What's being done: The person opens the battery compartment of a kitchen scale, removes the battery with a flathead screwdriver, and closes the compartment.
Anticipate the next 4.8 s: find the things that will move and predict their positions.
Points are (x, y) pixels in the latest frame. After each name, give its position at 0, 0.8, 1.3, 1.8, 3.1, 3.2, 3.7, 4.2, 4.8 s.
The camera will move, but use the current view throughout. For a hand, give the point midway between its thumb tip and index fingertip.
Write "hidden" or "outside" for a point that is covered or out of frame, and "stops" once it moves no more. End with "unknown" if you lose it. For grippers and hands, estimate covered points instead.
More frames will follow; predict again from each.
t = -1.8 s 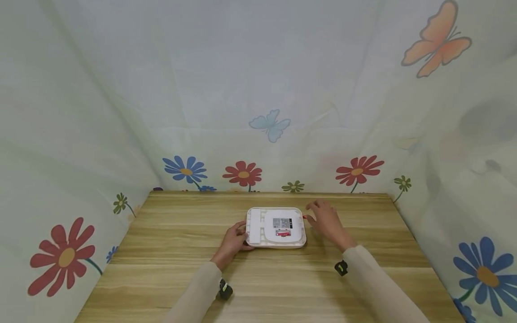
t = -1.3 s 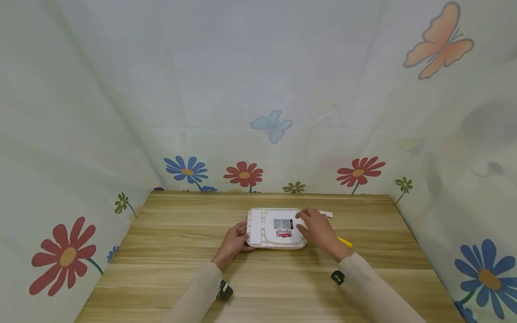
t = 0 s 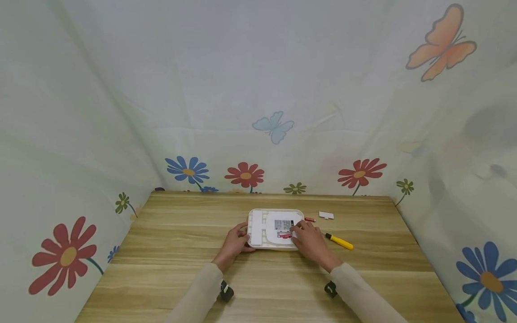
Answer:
red battery: (285, 236) (284, 236) (285, 235) (288, 232) (304, 222) (306, 221) (315, 219) (322, 219) (319, 223)
right hand: (284, 234) (282, 234) (282, 233) (284, 230) (300, 221) (301, 220) (311, 217) (318, 218) (316, 222)

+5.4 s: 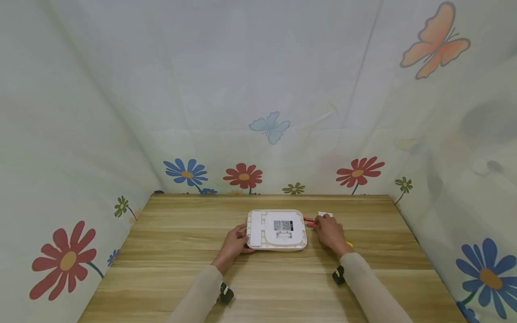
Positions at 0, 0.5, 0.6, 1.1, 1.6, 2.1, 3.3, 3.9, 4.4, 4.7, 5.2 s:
right hand: (308, 223) (308, 224) (308, 224) (309, 223) (314, 216) (320, 212) (317, 215) (317, 216) (316, 217) stops

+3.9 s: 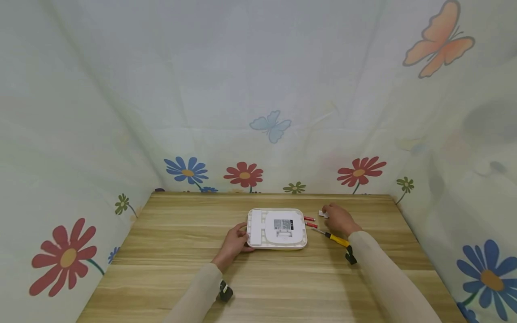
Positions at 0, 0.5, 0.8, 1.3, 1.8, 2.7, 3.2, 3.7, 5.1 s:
small white battery cover: (323, 214) (323, 216) (323, 216) (323, 219) (324, 219) (326, 216) (317, 211) (310, 209) (286, 223)
right hand: (317, 215) (317, 217) (317, 217) (320, 218) (321, 218) (319, 214) (315, 211) (309, 210) (285, 225)

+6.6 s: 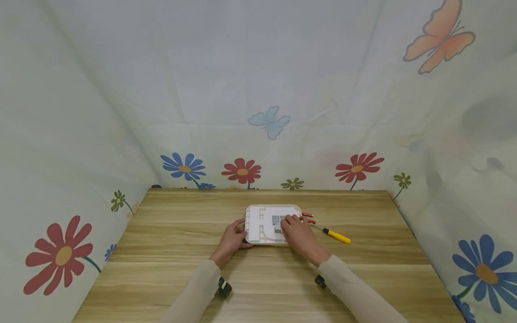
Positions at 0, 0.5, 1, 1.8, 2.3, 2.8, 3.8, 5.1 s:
right hand: (277, 227) (277, 227) (279, 229) (273, 235) (272, 236) (271, 235) (292, 218) (293, 223)

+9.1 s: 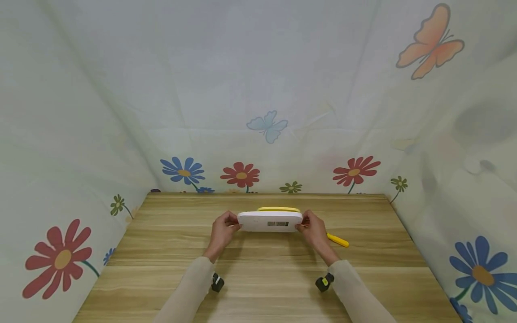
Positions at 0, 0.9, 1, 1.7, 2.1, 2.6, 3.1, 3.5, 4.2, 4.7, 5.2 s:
white and yellow kitchen scale: (270, 220) (270, 223) (270, 225) (270, 229) (270, 231) (270, 233) stops
left hand: (236, 222) (237, 224) (236, 226) (235, 227) (236, 227) (237, 231) (237, 232) (237, 233) (237, 233) (236, 221) (238, 215)
right hand: (292, 221) (293, 225) (293, 226) (294, 228) (293, 228) (293, 226) (291, 227) (291, 228) (290, 230) (292, 233) (295, 241)

